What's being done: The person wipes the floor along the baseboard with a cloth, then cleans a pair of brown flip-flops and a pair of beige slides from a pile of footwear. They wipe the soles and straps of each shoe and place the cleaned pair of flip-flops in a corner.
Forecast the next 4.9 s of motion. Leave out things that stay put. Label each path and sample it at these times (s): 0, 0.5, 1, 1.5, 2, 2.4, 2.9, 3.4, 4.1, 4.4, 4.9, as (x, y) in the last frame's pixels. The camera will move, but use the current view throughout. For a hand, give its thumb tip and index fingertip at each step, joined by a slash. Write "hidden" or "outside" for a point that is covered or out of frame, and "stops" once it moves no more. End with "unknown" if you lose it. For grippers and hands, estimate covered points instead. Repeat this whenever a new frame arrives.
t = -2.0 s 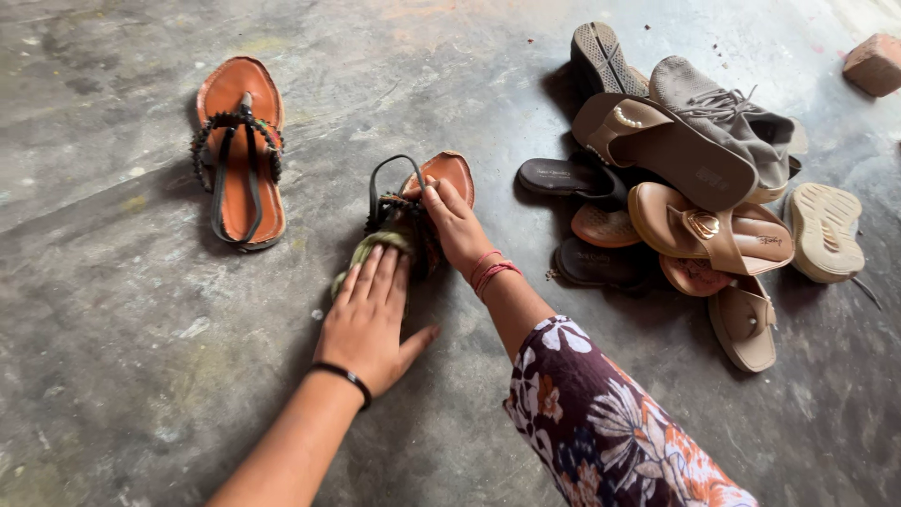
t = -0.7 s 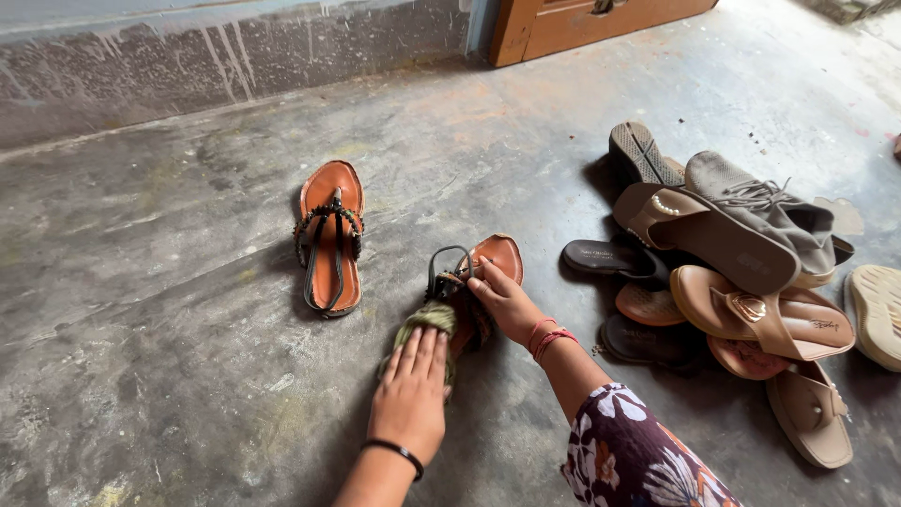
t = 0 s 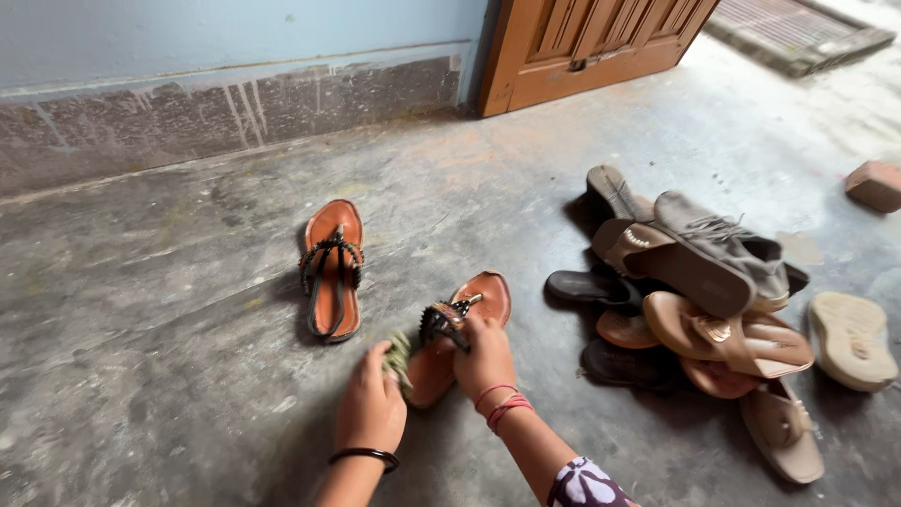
brown beaded sandal: (332, 270) (333, 256) (341, 235) (422, 215) (464, 235) (396, 217) (228, 270) (207, 289) (206, 324) (208, 303) (213, 311)
brown beaded sandal: (456, 332) (492, 326) (497, 285) (560, 249) (501, 238) (479, 226) (316, 275) (290, 301) (290, 304) (298, 305) (297, 303)
green cloth: (396, 361) (429, 401) stops
left hand: (392, 371)/(385, 343) (372, 325)/(336, 278) (373, 283)/(309, 255) (454, 251)/(456, 257) (481, 269)/(485, 282) (423, 268)/(407, 258) (272, 333)/(222, 301) (216, 341)/(191, 326) (288, 336)/(282, 336) (239, 361)/(184, 349) (246, 385)/(183, 371)
right hand: (459, 342)/(464, 328) (501, 354)/(511, 317) (497, 328)/(517, 300) (545, 266)/(531, 267) (500, 258)/(491, 262) (475, 265)/(484, 249) (318, 323)/(334, 275) (327, 322)/(333, 309) (341, 331)/(347, 327) (316, 344)/(352, 334) (300, 365)/(352, 344)

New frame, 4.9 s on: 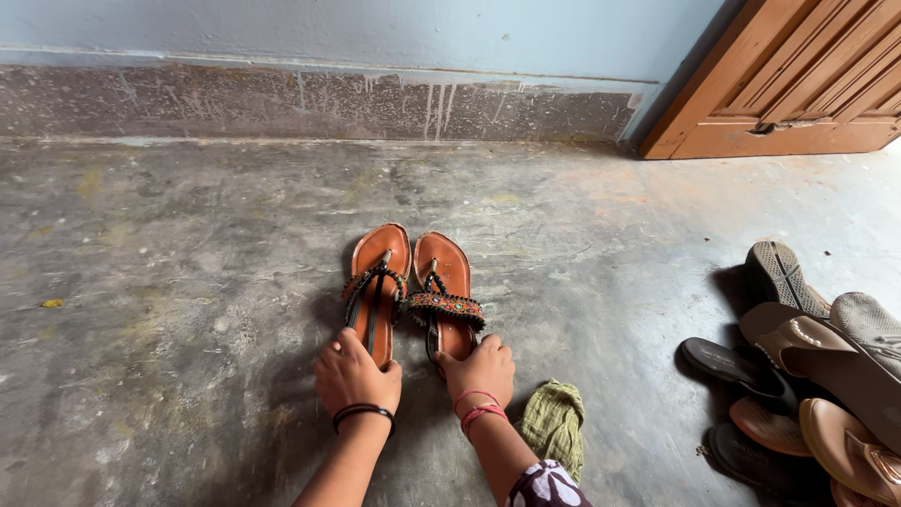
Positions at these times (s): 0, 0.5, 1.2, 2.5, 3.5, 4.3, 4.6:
brown beaded sandal: (377, 289) (364, 289) (21, 90) outside outside outside outside
brown beaded sandal: (445, 299) (424, 305) (62, 98) outside outside outside outside
left hand: (393, 362)/(348, 337) (367, 317)/(364, 325) outside outside outside outside outside
right hand: (437, 357)/(485, 350) (441, 321)/(450, 339) (216, 173)/(223, 184) outside outside outside outside

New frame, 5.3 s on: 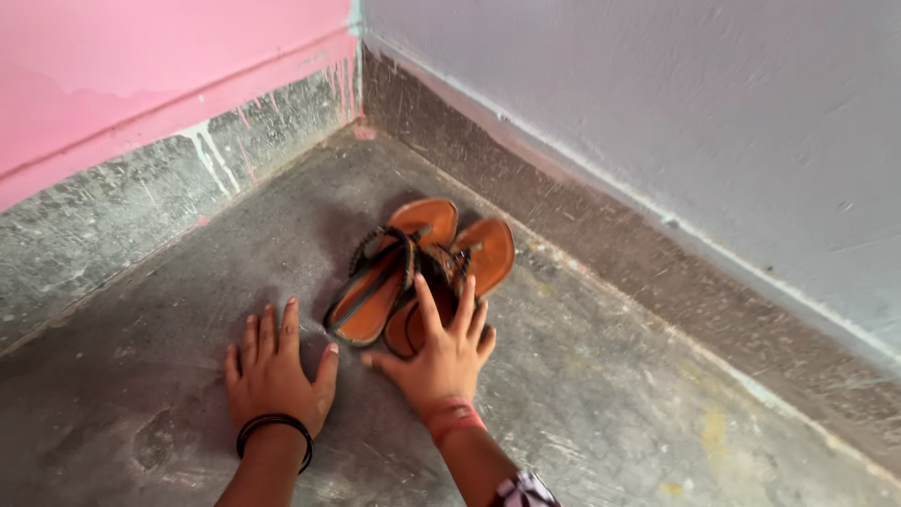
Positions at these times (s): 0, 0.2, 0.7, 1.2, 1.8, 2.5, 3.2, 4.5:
brown beaded sandal: (389, 269) (358, 237) (335, 193) (313, 184) (313, 167) (329, 180) (374, 222) (362, 214)
brown beaded sandal: (459, 270) (428, 242) (399, 199) (378, 197) (377, 188) (397, 205) (442, 247) (407, 247)
left hand: (330, 348)/(289, 302) (330, 345)/(289, 300) (332, 348)/(292, 300) (341, 355)/(305, 314) (348, 365)/(307, 330) (326, 354)/(311, 335) (321, 366)/(288, 325) (315, 353)/(277, 312)
right hand: (363, 361)/(417, 274) (344, 307)/(382, 260) (323, 260)/(358, 216) (278, 257)/(350, 196) (282, 232)/(336, 185) (341, 204)/(327, 175) (397, 235)/(390, 218) (384, 382)/(423, 282)

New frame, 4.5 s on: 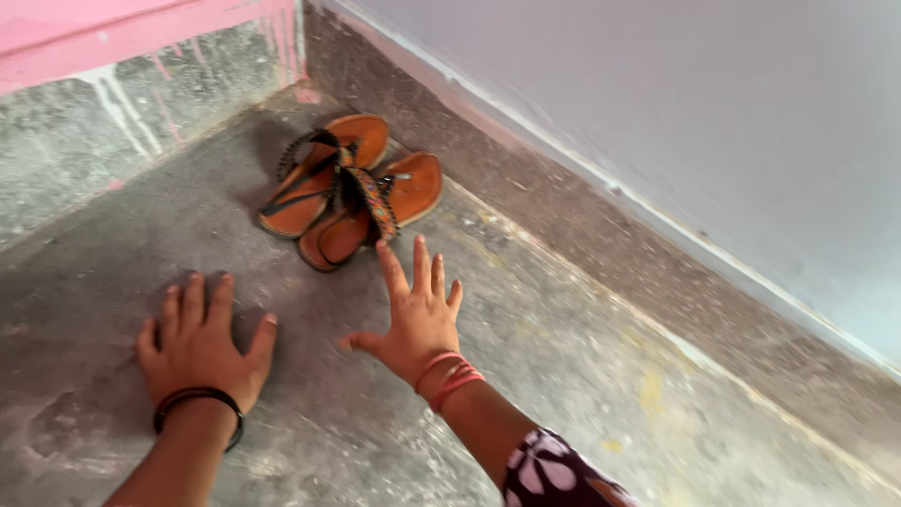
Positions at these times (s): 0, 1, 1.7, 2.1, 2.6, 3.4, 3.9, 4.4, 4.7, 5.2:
left hand: (266, 316)/(221, 273) (393, 444)/(383, 395) outside/(695, 504) outside outside unknown
right hand: (342, 345)/(384, 238) outside/(466, 458) outside outside unknown

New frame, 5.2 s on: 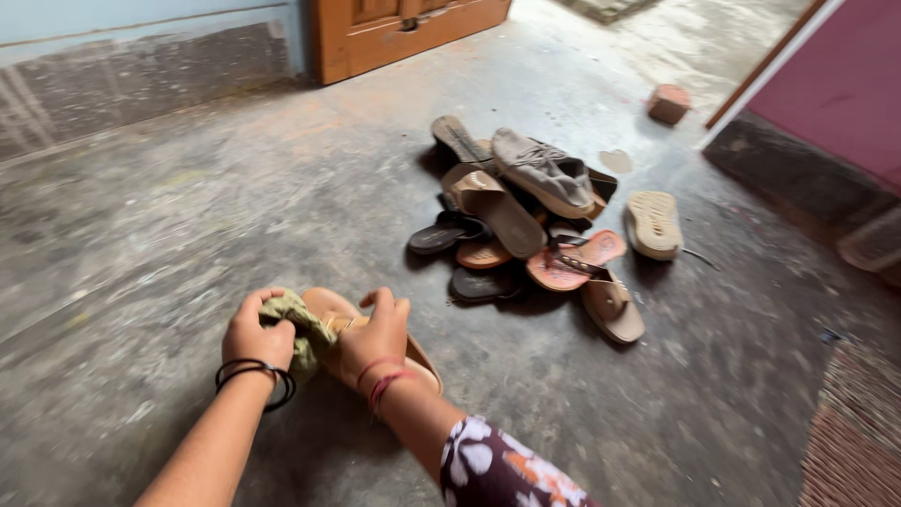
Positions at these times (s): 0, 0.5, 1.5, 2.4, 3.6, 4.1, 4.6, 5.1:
green cloth: (293, 332) (394, 307) (343, 246) (410, 302) (410, 343) (406, 347) (411, 339) (424, 304)
tan flip-flop with gold buckle: (363, 342) (432, 321) (431, 305) (424, 311) (406, 308) (405, 302) (408, 299) (409, 292)
left hand: (284, 323)/(280, 295) (380, 311)/(387, 287) (332, 262)/(318, 248) (409, 325)/(410, 305) (425, 358)/(415, 339) (422, 358)/(407, 339) (425, 354)/(413, 328) (437, 328)/(430, 303)
right hand: (349, 320)/(366, 302) (410, 330)/(402, 326) (405, 322)/(414, 301) (417, 330)/(413, 302) (471, 291)/(420, 287) (473, 286)/(423, 282) stops

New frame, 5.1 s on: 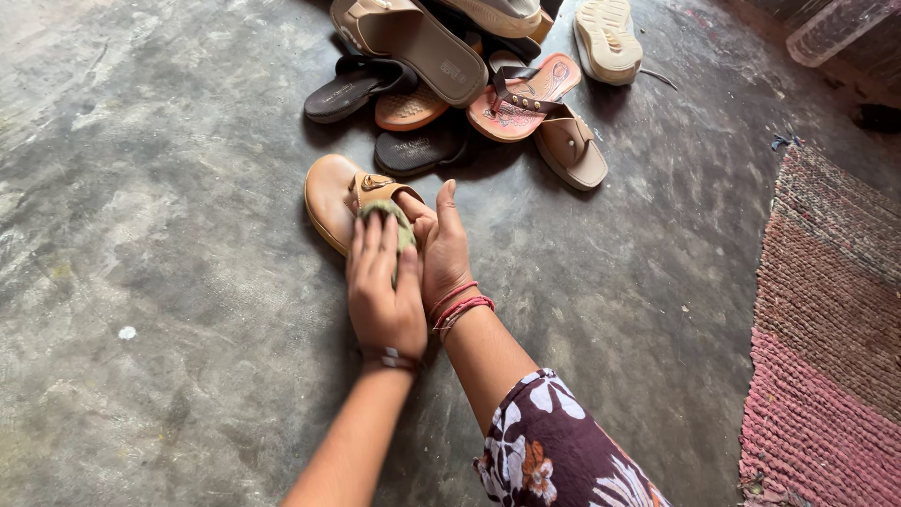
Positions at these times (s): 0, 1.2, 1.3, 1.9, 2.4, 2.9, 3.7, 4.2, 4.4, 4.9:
green cloth: (387, 223) (393, 181) (387, 177) (400, 182) (368, 175) (365, 171) (348, 178) (350, 174) (338, 186) (320, 218)
tan flip-flop with gold buckle: (362, 210) (375, 238) (376, 238) (375, 236) (382, 224) (382, 221) (379, 224) (370, 225) (371, 227) (381, 229)
left hand: (409, 247)/(390, 216) (389, 186)/(390, 163) (383, 183)/(387, 168) (392, 185)/(402, 177) (342, 183)/(376, 161) (343, 175)/(372, 159) (341, 179)/(354, 161) (349, 187)/(348, 172) (338, 178)/(352, 163) (311, 179)/(304, 174)
right hand: (449, 179)/(369, 186) (451, 169)/(375, 175) (450, 184)/(381, 189) (450, 182)/(379, 182) (457, 170)/(381, 174) (453, 171)/(382, 172) (446, 172)/(380, 175) (439, 171)/(370, 176) (438, 172)/(371, 178) (424, 176)/(377, 182)

